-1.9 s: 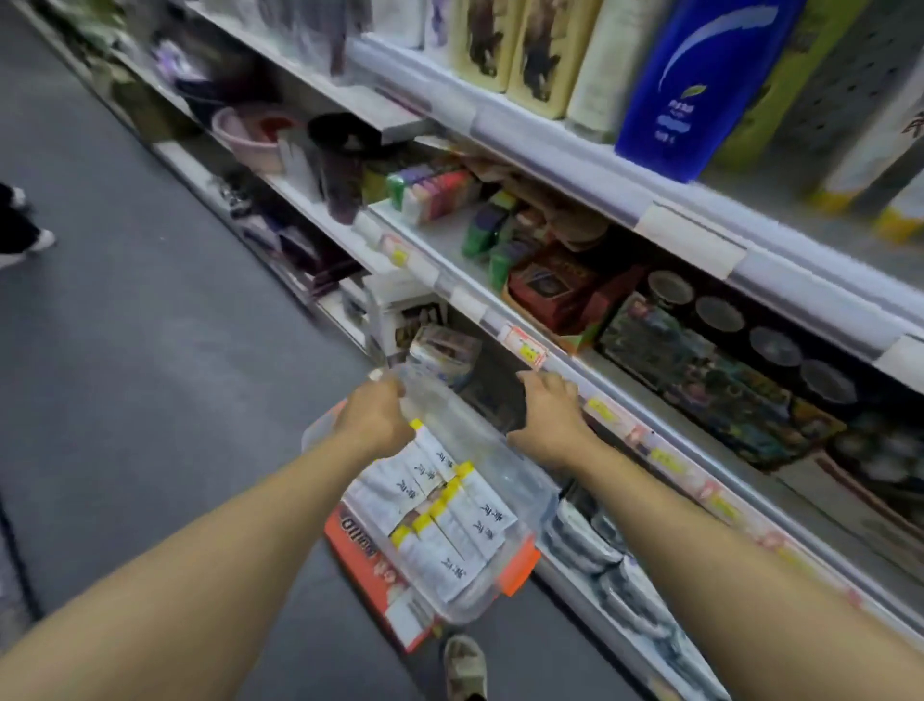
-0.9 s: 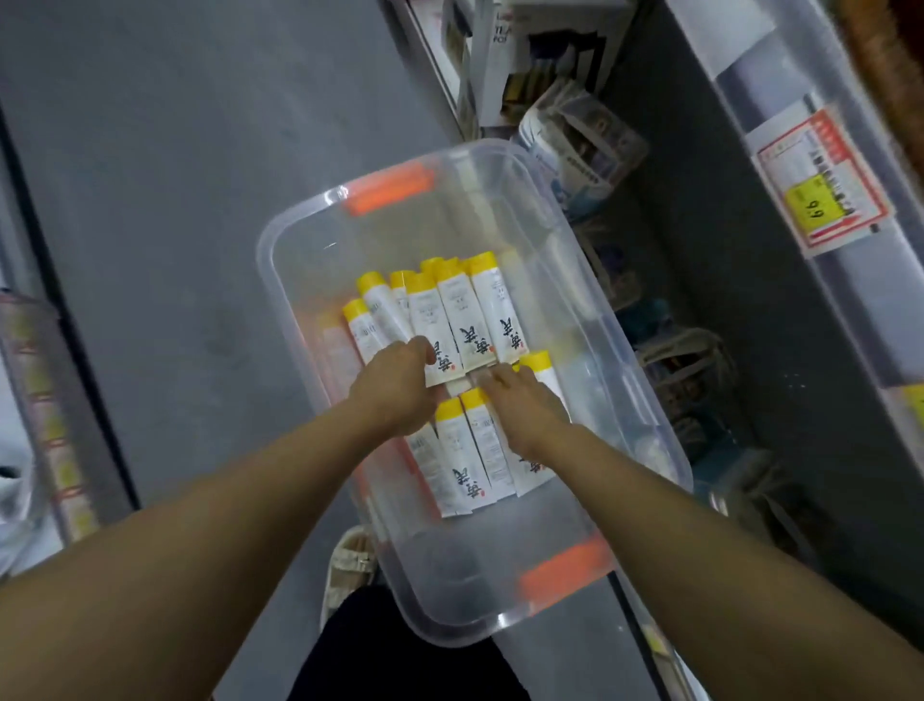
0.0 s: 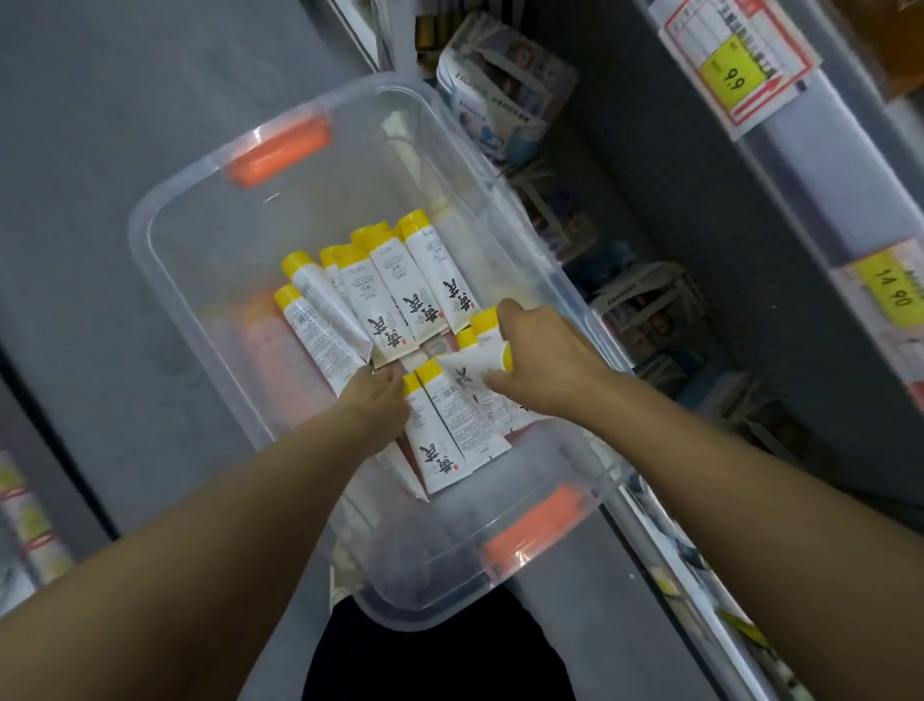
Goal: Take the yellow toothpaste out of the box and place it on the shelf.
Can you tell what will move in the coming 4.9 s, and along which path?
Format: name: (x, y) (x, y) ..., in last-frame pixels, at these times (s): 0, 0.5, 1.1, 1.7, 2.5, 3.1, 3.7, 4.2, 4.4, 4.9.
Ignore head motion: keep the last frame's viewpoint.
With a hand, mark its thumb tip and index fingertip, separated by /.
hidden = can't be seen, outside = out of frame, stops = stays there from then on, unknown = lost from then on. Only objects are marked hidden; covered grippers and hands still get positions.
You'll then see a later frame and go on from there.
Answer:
white tube with yellow cap: (400, 465) (308, 405) (128, 41) hidden hidden hidden hidden hidden hidden hidden
white tube with yellow cap: (478, 361) (485, 291) outside hidden hidden hidden hidden hidden hidden hidden
left hand: (391, 409)/(392, 403) (366, 371)/(342, 319) (249, 175)/(320, 151) unknown
right hand: (483, 368)/(499, 324) (535, 273)/(529, 305) (717, 102)/outside unknown

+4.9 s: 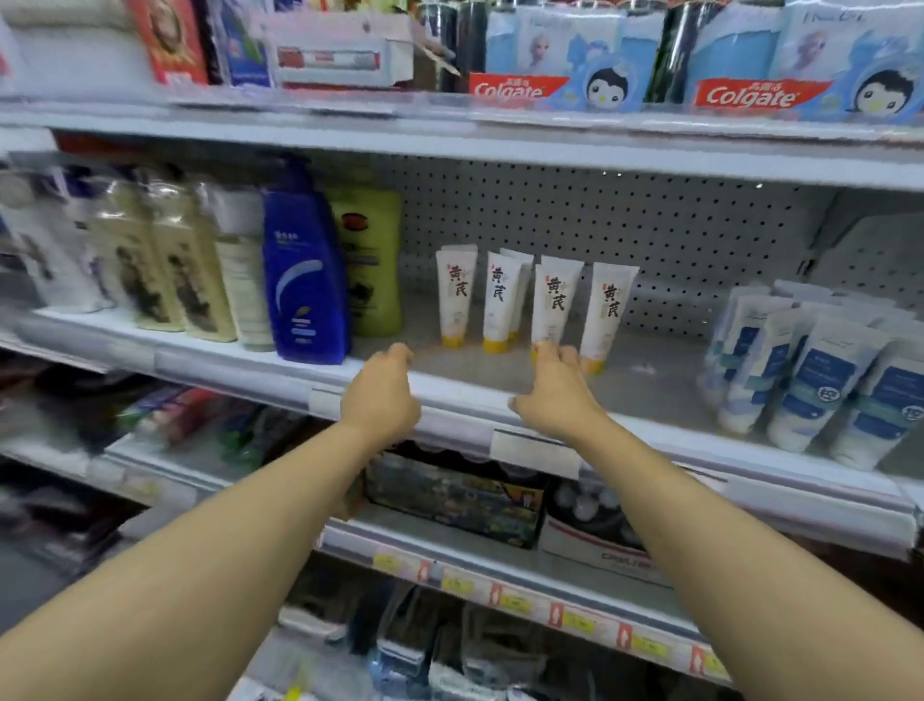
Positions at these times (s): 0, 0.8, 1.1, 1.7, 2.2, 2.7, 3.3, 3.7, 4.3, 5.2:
white tube with yellow cap: outside outside outside outside outside outside outside (95, 645) (235, 471) (541, 321)
white tube with yellow cap: outside outside outside outside outside outside (205, 616) (180, 539) (370, 409) (672, 324)
left hand: (410, 398)/(406, 359) outside outside outside outside outside outside (125, 686)/(134, 646) (248, 518)/(257, 470) (548, 358)/(540, 316)
right hand: (512, 396)/(536, 346) (220, 693)/(242, 612) outside/(246, 674) outside outside outside/(252, 683) (227, 610)/(232, 614) (190, 570)/(187, 546) (347, 454)/(376, 398) (645, 352)/(676, 332)

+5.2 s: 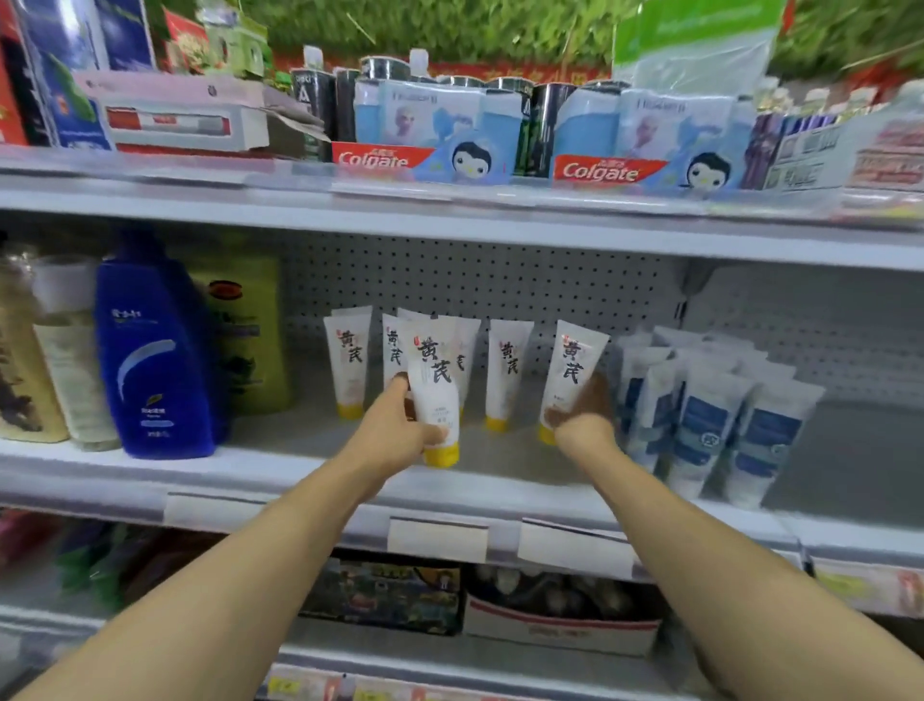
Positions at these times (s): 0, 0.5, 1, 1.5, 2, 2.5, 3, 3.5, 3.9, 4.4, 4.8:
white tube with yellow cap: (436, 390) (460, 377) (493, 382) (557, 376) stops
white tube with yellow cap: (570, 379) (562, 363) stops
left hand: (446, 430)/(435, 384) (468, 422)/(459, 374) (497, 422)/(491, 372) (568, 408)/(543, 369) (564, 417)/(542, 377) (420, 433)/(414, 410) (80, 622)/(64, 604) outside outside outside outside
right hand: (549, 408)/(576, 384) (552, 395)/(572, 368) (547, 425)/(589, 394) (573, 488)/(589, 442) (563, 487)/(579, 439) (451, 498)/(463, 434) outside/(172, 612) outside outside outside outside

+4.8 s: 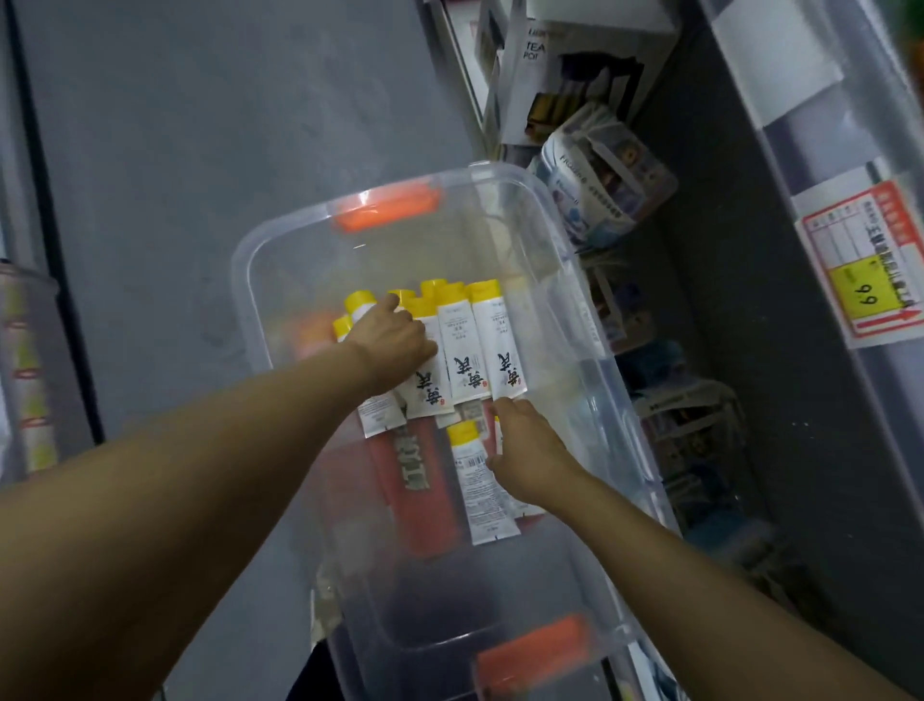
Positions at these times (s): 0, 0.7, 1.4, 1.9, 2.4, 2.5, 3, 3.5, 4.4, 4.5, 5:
white tube with yellow cap: (367, 314) (405, 336) (298, 222) hidden hidden hidden hidden hidden hidden hidden hidden
white tube with yellow cap: (481, 484) (483, 497) (475, 332) (832, 44) hidden hidden hidden hidden hidden hidden hidden
left hand: (415, 338)/(418, 342) (404, 306)/(414, 291) (277, 215)/(331, 143) unknown
right hand: (494, 457)/(485, 414) (498, 494)/(476, 478) (464, 385)/(498, 361) (742, 87)/(719, 87) unknown

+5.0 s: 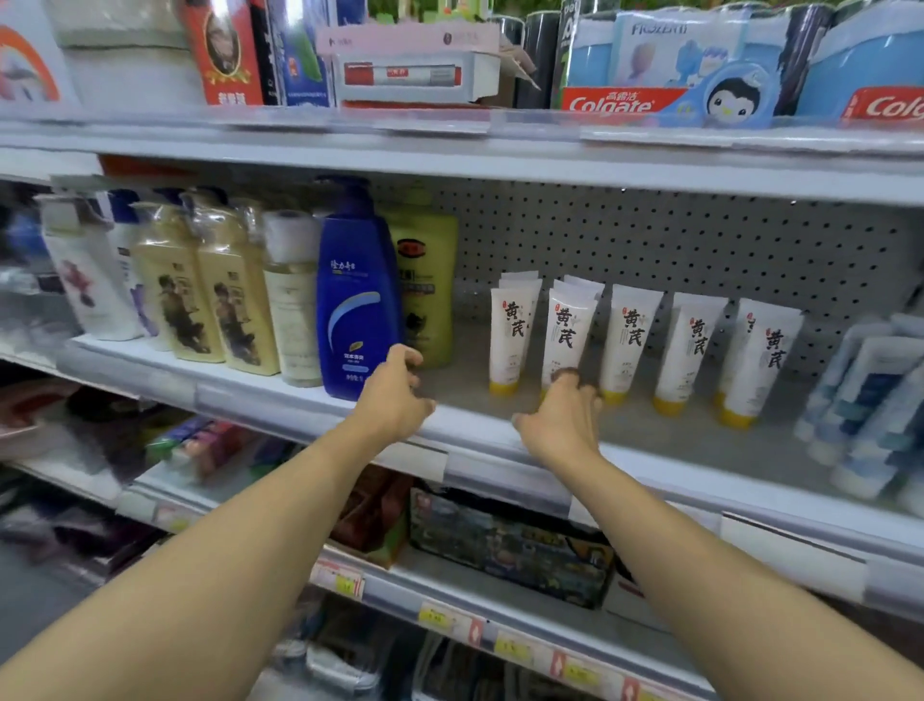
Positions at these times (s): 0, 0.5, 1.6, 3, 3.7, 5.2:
white tube with yellow cap: outside outside outside outside outside (295, 474)
white tube with yellow cap: outside outside outside outside outside (440, 476)
left hand: (434, 401)/(417, 361) (157, 599)/(143, 554) outside outside outside (305, 521)/(295, 439)
right hand: (519, 416)/(555, 385) (281, 624)/(317, 555) outside outside outside (427, 497)/(462, 446)

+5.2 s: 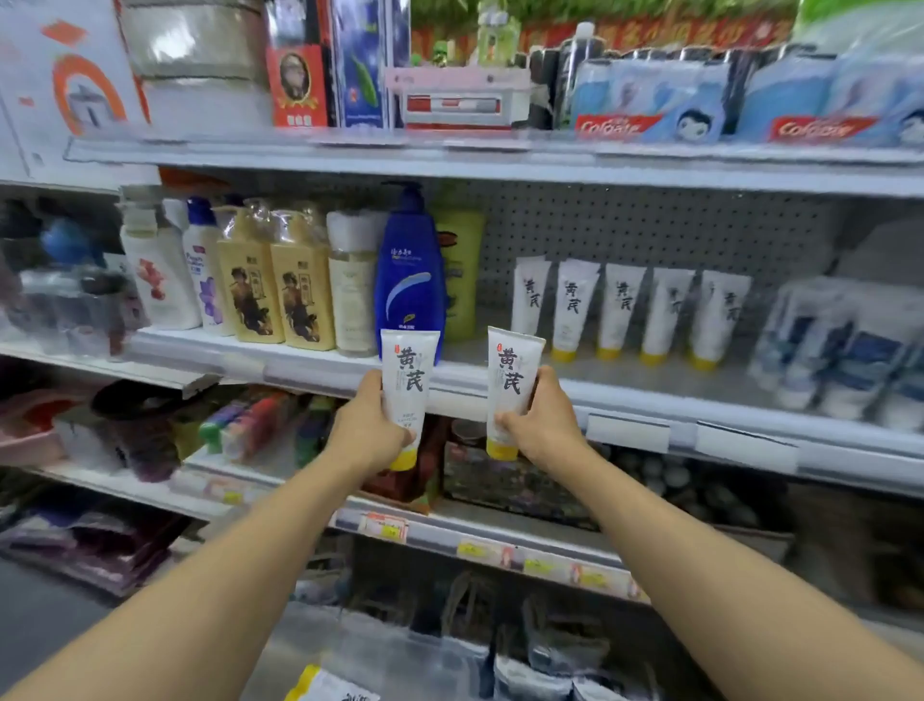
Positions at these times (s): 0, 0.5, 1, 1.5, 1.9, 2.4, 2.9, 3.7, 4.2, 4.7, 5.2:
white tube with yellow cap: (406, 395) (569, 337) (622, 314) (619, 319) (624, 321) (624, 321) (624, 321) hidden hidden hidden hidden
white tube with yellow cap: (510, 390) (677, 342) (682, 323) (675, 319) (678, 321) (678, 321) hidden hidden hidden hidden hidden
left hand: (413, 430)/(394, 376) (573, 370)/(557, 331) (621, 344)/(603, 302) (623, 345)/(593, 304) (607, 364)/(589, 336) (495, 396)/(479, 368) (290, 571)/(269, 535) outside outside outside (241, 692)/(246, 678)
right hand: (497, 411)/(518, 376) (659, 364)/(685, 341) (661, 340)/(688, 322) (659, 341)/(683, 322) (661, 372)/(692, 344) (553, 411)/(572, 366) (361, 578)/(375, 513) outside/(335, 669) outside/(344, 691) outside/(341, 685) (309, 698)/outside

